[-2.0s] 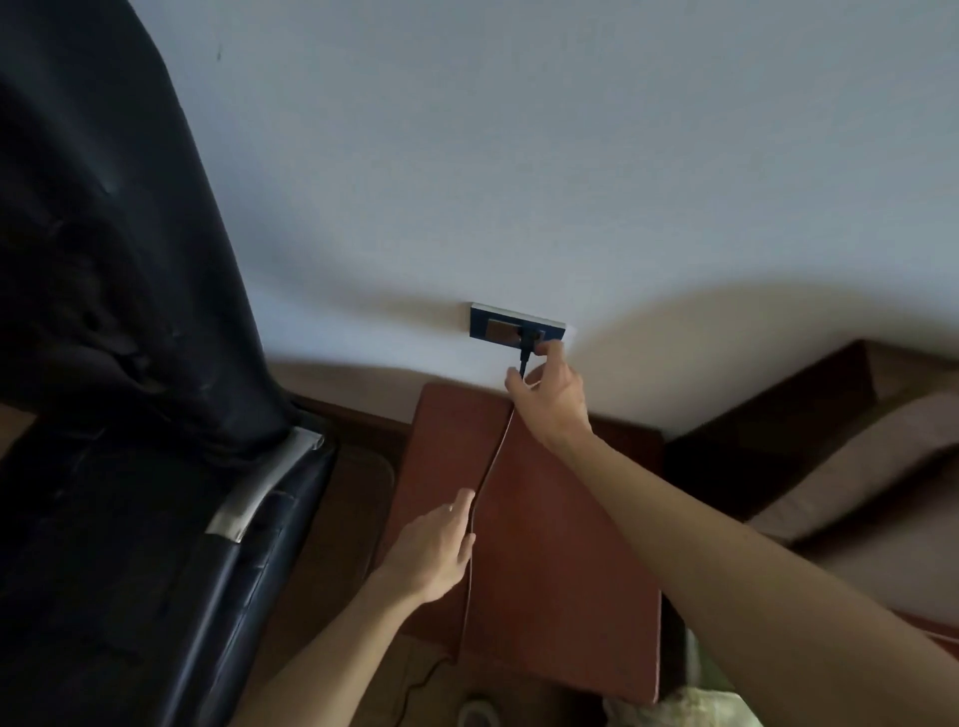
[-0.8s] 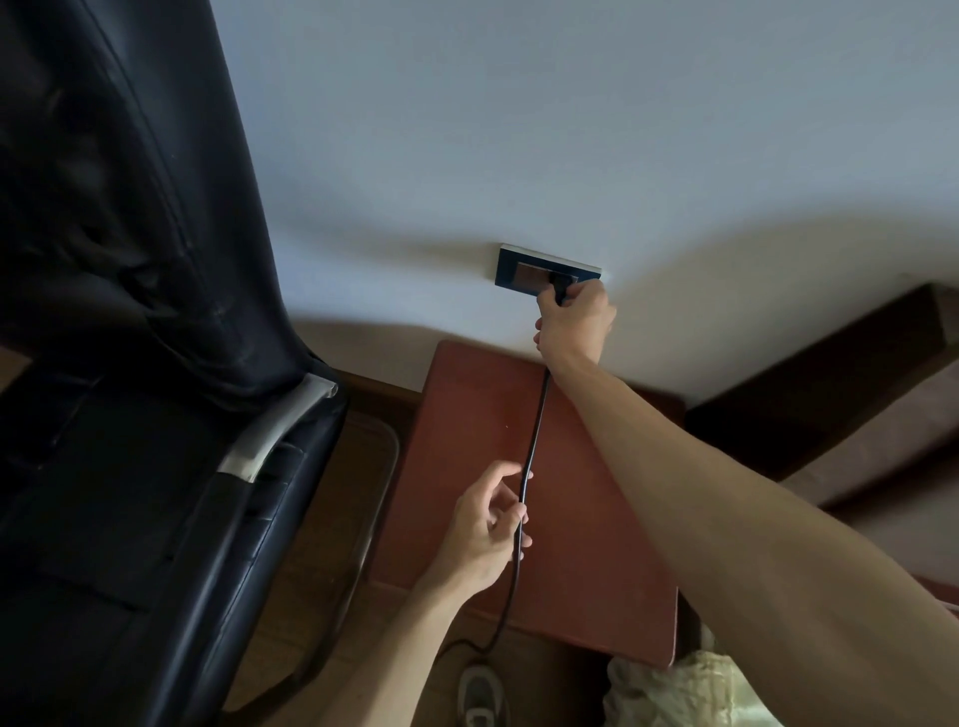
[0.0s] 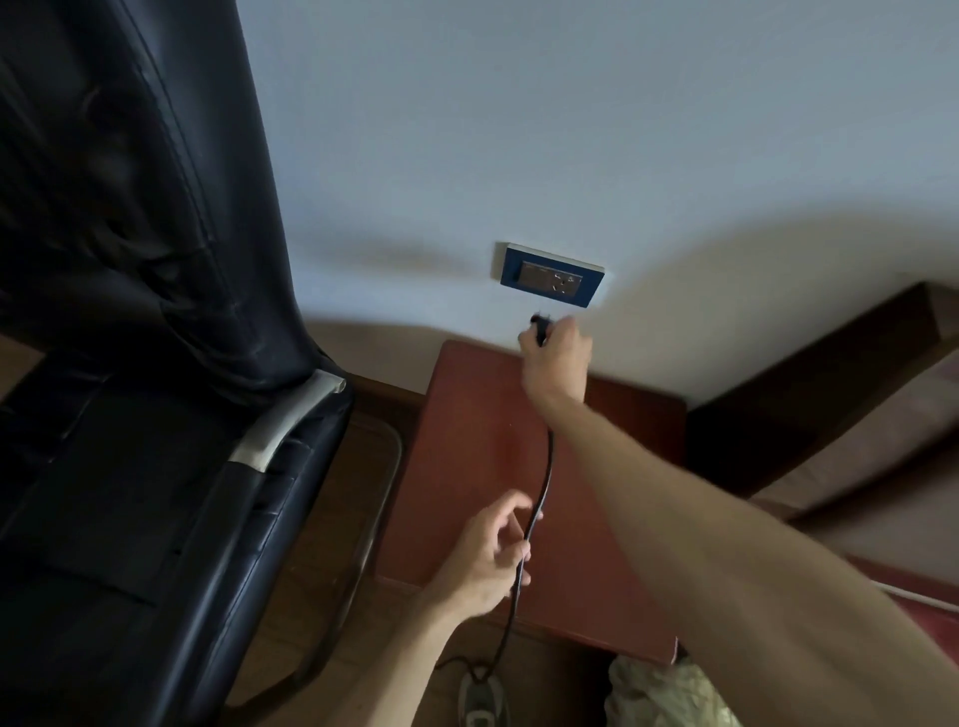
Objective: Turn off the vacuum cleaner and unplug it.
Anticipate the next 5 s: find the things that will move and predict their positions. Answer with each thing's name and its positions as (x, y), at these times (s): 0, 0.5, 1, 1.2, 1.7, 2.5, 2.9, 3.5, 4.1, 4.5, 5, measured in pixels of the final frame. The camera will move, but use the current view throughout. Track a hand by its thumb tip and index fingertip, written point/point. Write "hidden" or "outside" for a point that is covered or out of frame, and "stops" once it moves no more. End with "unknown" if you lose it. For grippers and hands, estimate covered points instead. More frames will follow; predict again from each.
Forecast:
black power plug with cord: (541, 327) (526, 341) (389, 369) (184, 432) hidden hidden hidden hidden hidden hidden hidden
left hand: (517, 540)/(537, 518) (475, 585)/(491, 559) outside/(353, 692) outside unknown
right hand: (533, 325)/(547, 339) (518, 337)/(531, 356) (373, 385)/(385, 387) (143, 471)/(194, 461) unknown

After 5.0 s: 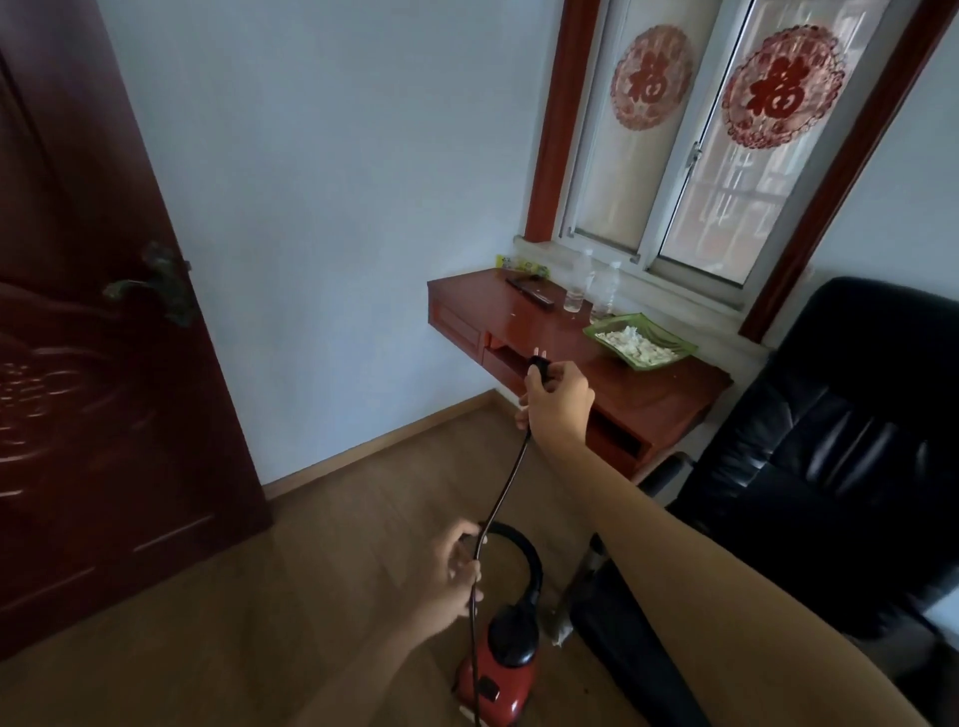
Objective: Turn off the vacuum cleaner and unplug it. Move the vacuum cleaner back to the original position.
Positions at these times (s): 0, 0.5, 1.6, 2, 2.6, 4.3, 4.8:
black power plug with cord: (539, 366) (538, 418) (552, 522) (544, 557) (540, 586) (539, 603) (539, 604)
left hand: (479, 561)/(485, 541) (457, 572)/(468, 551) (494, 630)/(512, 615) (494, 657)/(508, 645) (480, 677)/(499, 666) (462, 597)/(448, 614) (436, 595)/(417, 573)
right hand: (537, 366)/(540, 375) (535, 420)/(540, 422) (549, 523)/(552, 529) (541, 558)/(545, 561) (536, 583)/(539, 587) (517, 616)/(529, 619) (516, 616)/(529, 620)

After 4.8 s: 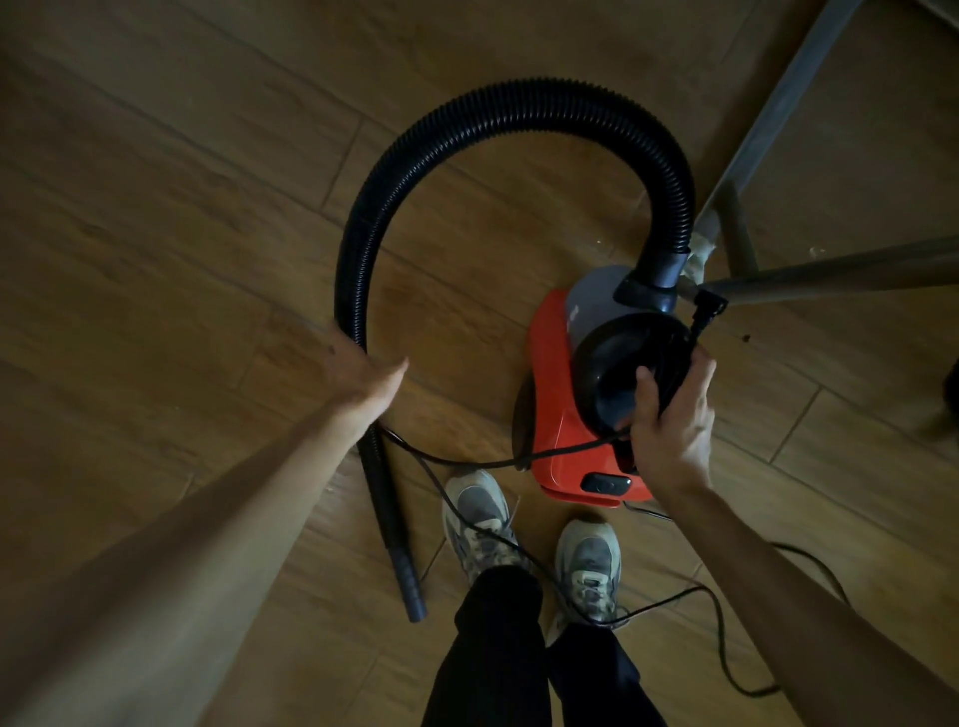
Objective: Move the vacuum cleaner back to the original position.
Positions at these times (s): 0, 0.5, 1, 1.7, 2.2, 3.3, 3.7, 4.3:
black power plug with cord: (707, 306) (714, 309) (709, 297) (713, 277) hidden hidden hidden hidden
red and black vacuum cleaner: (607, 390) (609, 389) (606, 396) (664, 468) outside hidden hidden hidden
black ribbed vacuum hose: (369, 217) (363, 224) (357, 231) outside hidden hidden hidden hidden
right hand: (646, 365)/(677, 347) (632, 382)/(669, 352) (641, 357)/(672, 336) (658, 430)/(699, 365) unknown

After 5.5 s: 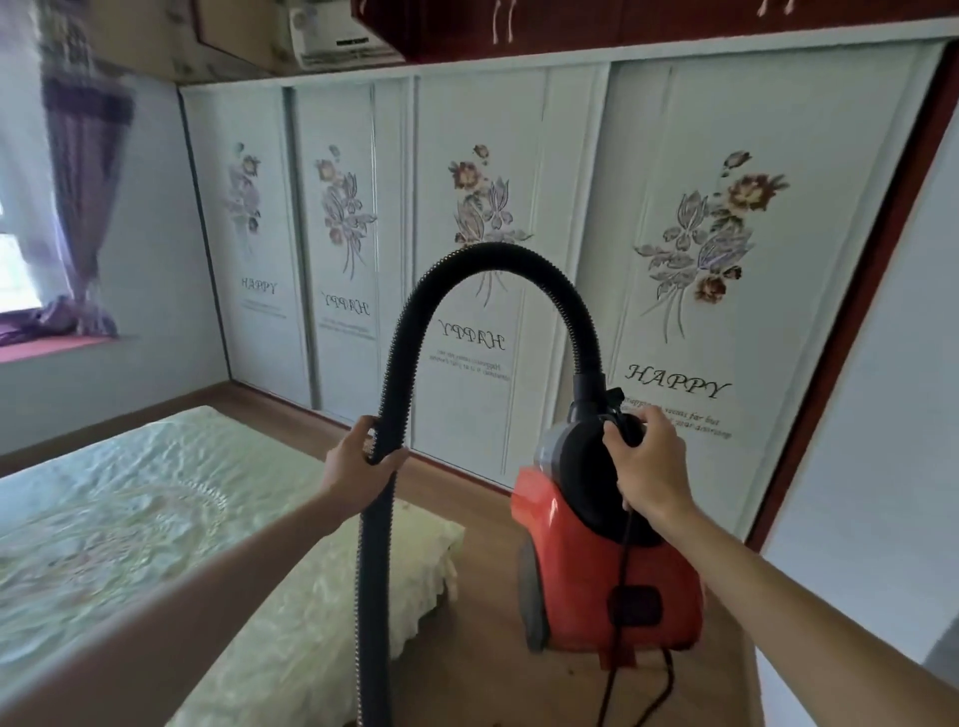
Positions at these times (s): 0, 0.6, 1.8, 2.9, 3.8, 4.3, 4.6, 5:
black power plug with cord: (614, 399) (550, 349) (534, 294) (462, 282) (363, 277) (311, 273) (292, 266) (283, 256)
red and black vacuum cleaner: (605, 540) (557, 439) (539, 344) (480, 315) (382, 306) (331, 299) (310, 293) (295, 282)
black ribbed vacuum hose: (400, 375) (414, 327) (454, 284) (401, 283) (310, 271) (263, 265) (241, 257) (232, 249)
left hand: (406, 453)/(388, 435) (423, 373)/(408, 362) (463, 315)/(453, 308) (416, 305)/(407, 301) (325, 288)/(316, 285) (279, 280)/(269, 279) (255, 273)/(245, 272) (247, 268)/(238, 267)
right hand: (608, 419)/(622, 426) (546, 364)/(555, 365) (534, 303)/(538, 306) (464, 289)/(468, 289) (365, 282)/(369, 283) (313, 278)/(318, 279) (295, 271)/(299, 272) (284, 260)/(289, 262)

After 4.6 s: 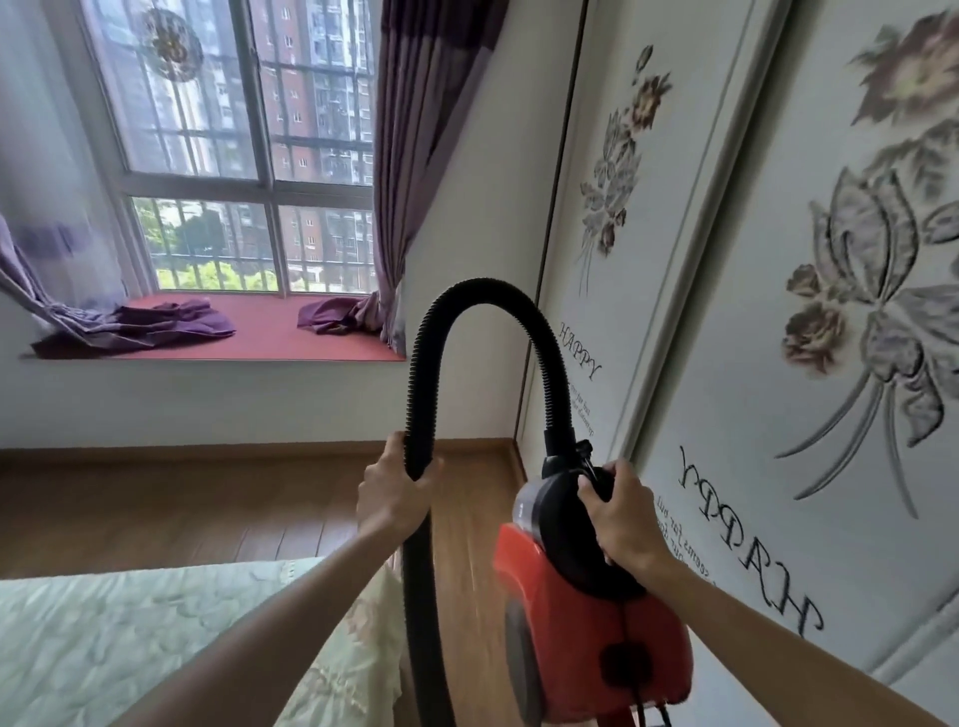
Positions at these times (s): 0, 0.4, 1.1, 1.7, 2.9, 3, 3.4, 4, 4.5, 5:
black power plug with cord: (583, 451) (590, 378) (591, 347) (549, 341) (511, 365) (509, 371) (503, 398) (504, 420) stops
red and black vacuum cleaner: (592, 603) (578, 480) (592, 411) (545, 389) (510, 394) (508, 399) (502, 424) (502, 445) stops
black ribbed vacuum hose: (423, 387) (460, 327) (492, 315) (464, 315) (457, 359) (456, 366) (454, 401) (460, 419) stops
left hand: (435, 457)/(416, 440) (468, 396)/(454, 381) (503, 358)/(490, 350) (470, 344)/(459, 338) (460, 382)/(456, 378) (460, 390)/(455, 385) (458, 426)/(453, 421) (466, 442)/(459, 439) (464, 446)/(456, 443) (462, 448)/(455, 446)
right hand: (580, 475)/(598, 482) (584, 394)/(597, 404) (583, 360)/(593, 365) (544, 354)/(551, 357) (509, 380)/(512, 378) (506, 387)/(509, 383) (501, 412)/(505, 410) (501, 433)/(505, 431) (497, 434)/(500, 433) (497, 438)/(501, 438)

